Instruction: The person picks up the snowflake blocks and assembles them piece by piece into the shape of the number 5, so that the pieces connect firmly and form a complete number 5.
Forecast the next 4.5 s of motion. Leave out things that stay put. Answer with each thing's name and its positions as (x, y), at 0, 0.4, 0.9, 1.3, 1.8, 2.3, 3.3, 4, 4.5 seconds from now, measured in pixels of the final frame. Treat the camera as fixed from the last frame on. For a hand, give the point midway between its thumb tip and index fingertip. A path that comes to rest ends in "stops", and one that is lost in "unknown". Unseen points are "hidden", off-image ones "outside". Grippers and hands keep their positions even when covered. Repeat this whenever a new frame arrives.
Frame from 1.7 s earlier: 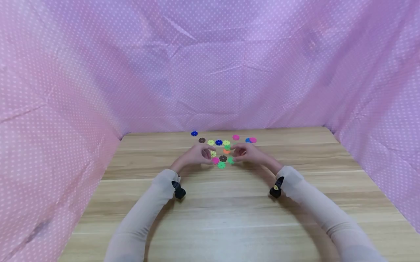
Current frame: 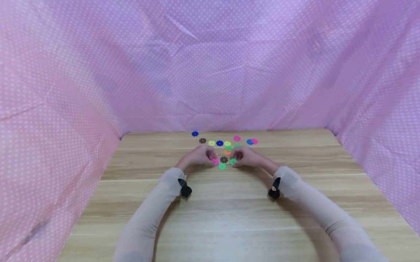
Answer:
pink snowflake block: (216, 162) (216, 161) (216, 154) (214, 141) (217, 134) (219, 134) stops
green snowflake block: (233, 162) (234, 160) (234, 152) (232, 142) (228, 134) stops
left hand: (214, 163) (214, 162) (215, 155) (213, 141) (215, 134) (219, 133) (220, 134) stops
right hand: (230, 163) (232, 161) (233, 151) (232, 141) (228, 133) stops

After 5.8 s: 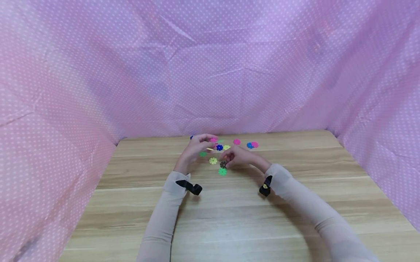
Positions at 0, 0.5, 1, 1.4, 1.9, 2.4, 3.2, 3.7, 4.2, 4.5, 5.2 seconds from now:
pink snowflake block: (214, 140) (213, 140) (212, 138) (212, 138) (213, 138) (213, 139) (212, 140) (213, 140) (214, 140) (211, 140) (206, 141)
brown snowflake block: (224, 164) (226, 166) (228, 156) (227, 142) (226, 140) (225, 141) (225, 139) (226, 140) (225, 141) (223, 140) (220, 140)
right hand: (222, 165) (225, 168) (227, 157) (227, 141) (225, 138) (225, 139) (224, 139) (225, 139) (224, 140) (223, 140) (222, 146)

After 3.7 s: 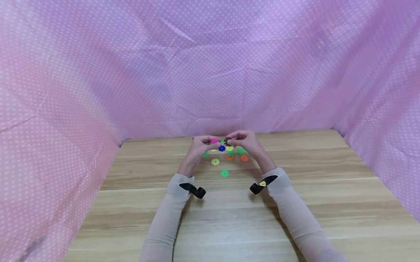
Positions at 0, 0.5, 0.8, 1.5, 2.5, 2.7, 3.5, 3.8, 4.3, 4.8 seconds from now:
pink snowflake block: (215, 141) (215, 141) (213, 140) (207, 142) stops
green snowflake block: (222, 143) (222, 143) (220, 142) (214, 141) stops
brown snowflake block: (228, 141) (226, 142) (224, 141) (221, 141) stops
green snowflake block: (224, 174) (224, 174) (224, 174) (224, 174) (224, 174) (224, 173) (227, 172) (230, 169) (230, 154) (230, 143)
right hand: (227, 140) (226, 140) (224, 141) (224, 147) (222, 172) (221, 174) (226, 173) (227, 170) (229, 154) (229, 142)

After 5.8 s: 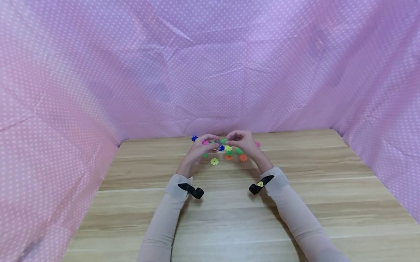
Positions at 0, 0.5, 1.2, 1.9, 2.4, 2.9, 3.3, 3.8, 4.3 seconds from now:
right hand: (225, 142) (224, 141) (223, 140) (225, 141) (234, 150) (240, 159) (240, 160) (241, 162) (239, 160)

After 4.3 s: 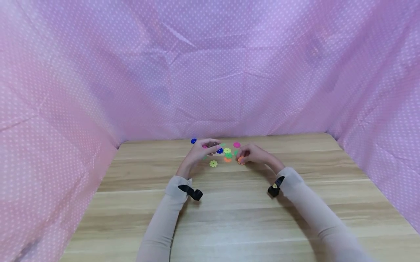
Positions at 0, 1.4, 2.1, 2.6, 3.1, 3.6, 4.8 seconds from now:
orange snowflake block: (241, 160) (228, 142) (227, 144) stops
right hand: (238, 161) (227, 141) (225, 142) stops

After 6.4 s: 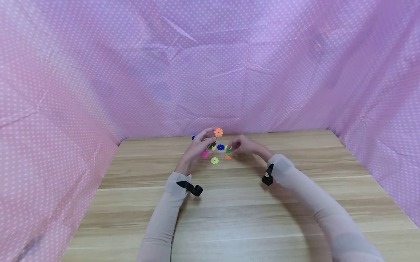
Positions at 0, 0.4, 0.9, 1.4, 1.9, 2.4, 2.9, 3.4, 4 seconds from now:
brown snowflake block: (213, 146) (211, 146) (211, 145) (211, 144) (210, 143) (206, 140) stops
orange snowflake block: (219, 132) (219, 133) (218, 132) (217, 132) (214, 129) (207, 126) stops
green snowflake block: (229, 152) (229, 152) (230, 154) (233, 157) (229, 152) (219, 147) (213, 147) (210, 148) (207, 150)
left hand: (214, 133) (214, 134) (213, 133) (213, 132) (211, 130) (204, 127) stops
right hand: (228, 153) (227, 154) (229, 156) (231, 157) (228, 151) (219, 148) (213, 149) (211, 150) (208, 151)

